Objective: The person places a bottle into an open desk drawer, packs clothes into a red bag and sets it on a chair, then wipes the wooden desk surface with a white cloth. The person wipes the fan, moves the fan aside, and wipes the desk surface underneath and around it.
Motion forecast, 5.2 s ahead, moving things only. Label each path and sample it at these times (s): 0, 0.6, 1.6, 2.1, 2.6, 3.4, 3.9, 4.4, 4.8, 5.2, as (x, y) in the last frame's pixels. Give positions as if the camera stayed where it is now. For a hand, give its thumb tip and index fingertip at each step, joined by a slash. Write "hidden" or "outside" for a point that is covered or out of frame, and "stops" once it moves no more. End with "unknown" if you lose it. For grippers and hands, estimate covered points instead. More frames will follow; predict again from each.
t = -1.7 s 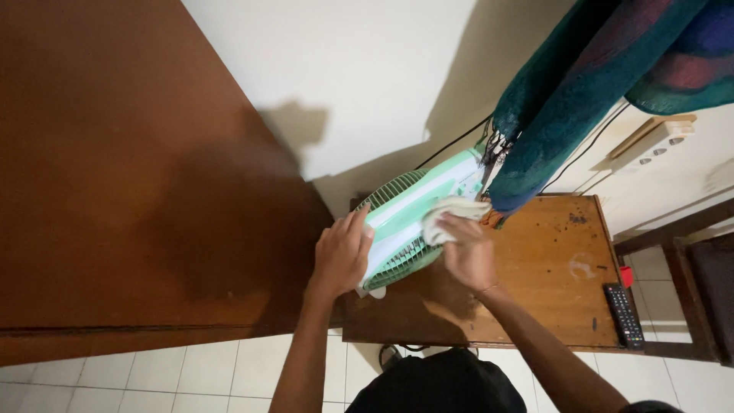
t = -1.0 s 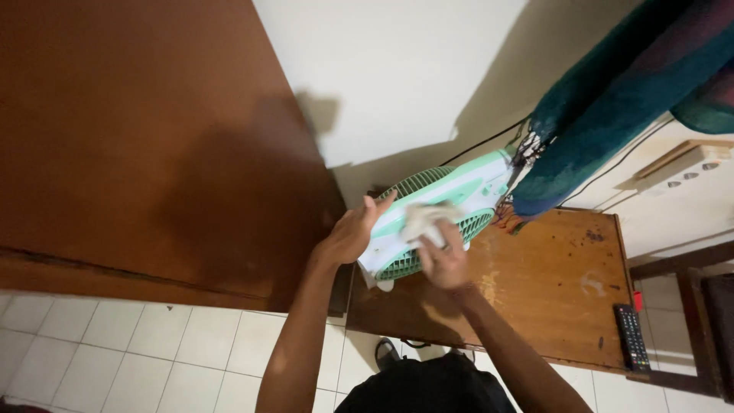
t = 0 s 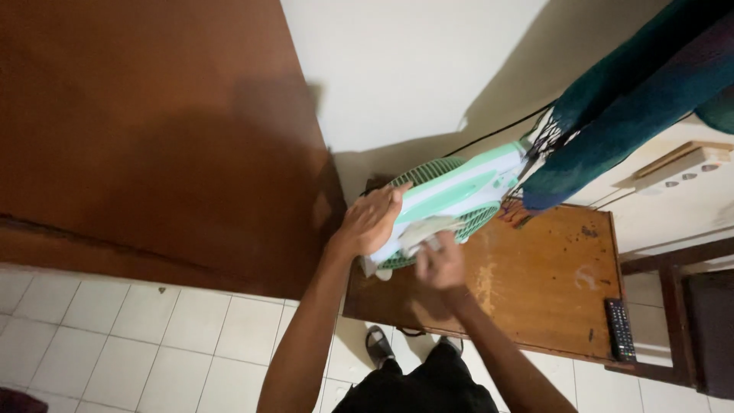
green and white box fan: (445, 206) (439, 207) (443, 223) (443, 223) (417, 227) (425, 213) (413, 221) (433, 222) (466, 218) (466, 218)
white cloth: (427, 233) (382, 257) (370, 288) (333, 279) (332, 281) (351, 246) (331, 279) (348, 284) (370, 234) (541, 301)
left hand: (397, 194)/(405, 185) (386, 184)/(408, 184) (349, 316)/(342, 308) (321, 290)/(335, 277) (347, 279)/(328, 260) (344, 268)/(350, 258) (345, 277)/(359, 281) (340, 290)/(349, 296) (366, 267)/(375, 251) (564, 361)/(550, 339)
right hand: (421, 251)/(418, 242) (378, 283)/(375, 266) (384, 298)/(373, 289) (381, 280)/(362, 274) (381, 212)/(386, 203) (379, 203)/(387, 206) (372, 205)/(382, 213) (386, 208)/(392, 208) (458, 220)/(446, 207) (553, 331)/(528, 303)

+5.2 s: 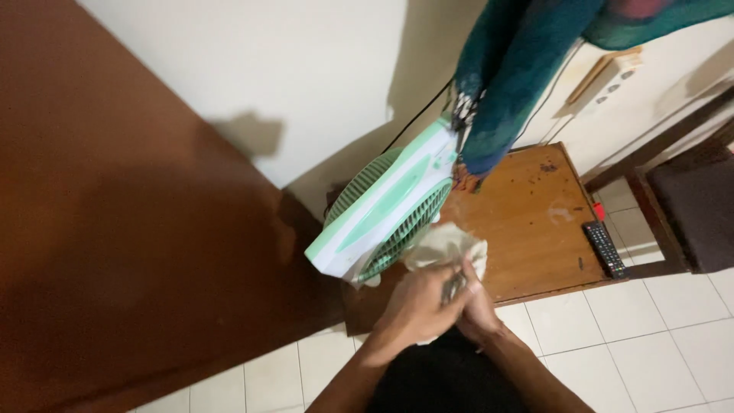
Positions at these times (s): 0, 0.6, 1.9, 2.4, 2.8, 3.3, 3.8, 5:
green and white box fan: (388, 209) (383, 206) (380, 209) (378, 209) (377, 210) (374, 214) (376, 214) (390, 214)
white cloth: (445, 252) (484, 114) (446, 209) (461, 226) (461, 235) (450, 240) (462, 219) (447, 172)
left hand: (470, 291)/(465, 278) (423, 177)/(394, 173) (425, 192)/(395, 177) (418, 195)/(386, 181) (419, 194)/(383, 185) (415, 197)/(380, 188) (419, 197)/(384, 184) (402, 199)/(374, 184)
right hand: (468, 270)/(445, 258) (491, 123)/(482, 121) (450, 203)/(439, 201) (462, 212)/(448, 221) (463, 226)/(463, 238) (450, 221)/(447, 231) (464, 208)/(457, 213) (457, 199)/(444, 167)

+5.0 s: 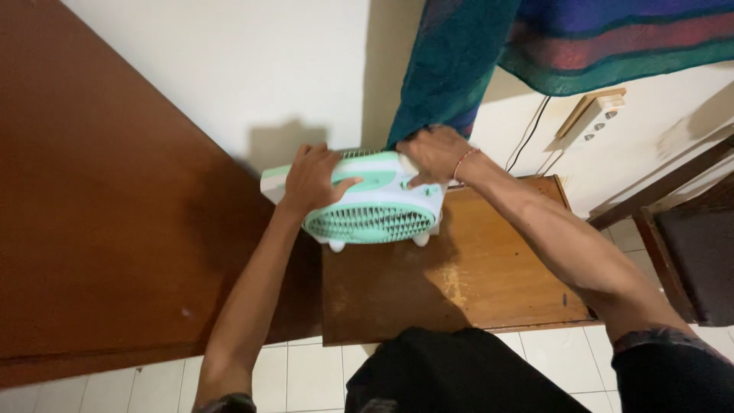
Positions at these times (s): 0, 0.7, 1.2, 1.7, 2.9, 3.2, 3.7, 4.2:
green and white box fan: (361, 197) (364, 190) (367, 189) (374, 202) (377, 238) stops
white cloth: (409, 163) (409, 147) (410, 149) (477, 298) (445, 285) (427, 296) (419, 281) (425, 278)
left hand: (360, 181)/(340, 161) (365, 165)/(345, 153) (365, 161)/(346, 147) (378, 184)/(356, 160) (392, 363)/(375, 342) (385, 355)/(370, 333) (386, 349)/(372, 326) (386, 346)/(373, 324)
right hand: (412, 192)/(409, 158) (412, 176)/(411, 149) (410, 163)/(403, 131) (489, 292)/(474, 285) (427, 303)/(426, 284) (419, 304)/(425, 285) (407, 291)/(407, 275) (411, 288)/(415, 278)

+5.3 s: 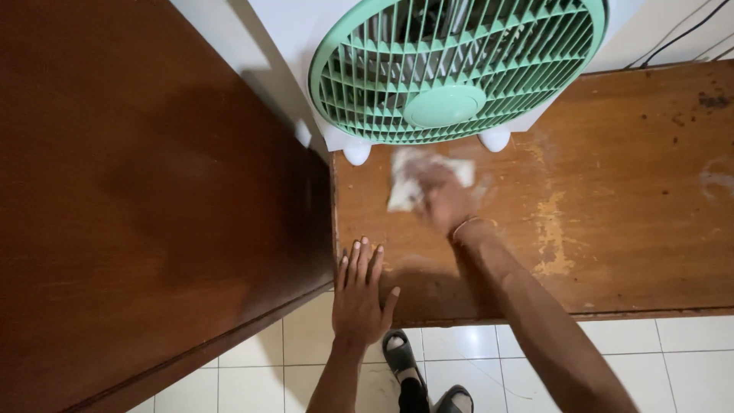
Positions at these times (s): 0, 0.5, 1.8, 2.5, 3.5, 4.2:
white cloth: (424, 179) (433, 169) (365, 188) (449, 177) (414, 206) (384, 204)
left hand: (396, 285)/(377, 246) (399, 283)/(378, 244) (401, 275)/(382, 244) (403, 280)/(383, 241) (392, 271)/(371, 234) (426, 213)/(412, 175)
right hand: (405, 195)/(404, 163) (401, 184)/(403, 161) (360, 207)/(354, 188) (439, 197)/(438, 172) (472, 228)/(486, 194) (467, 250)/(483, 211)

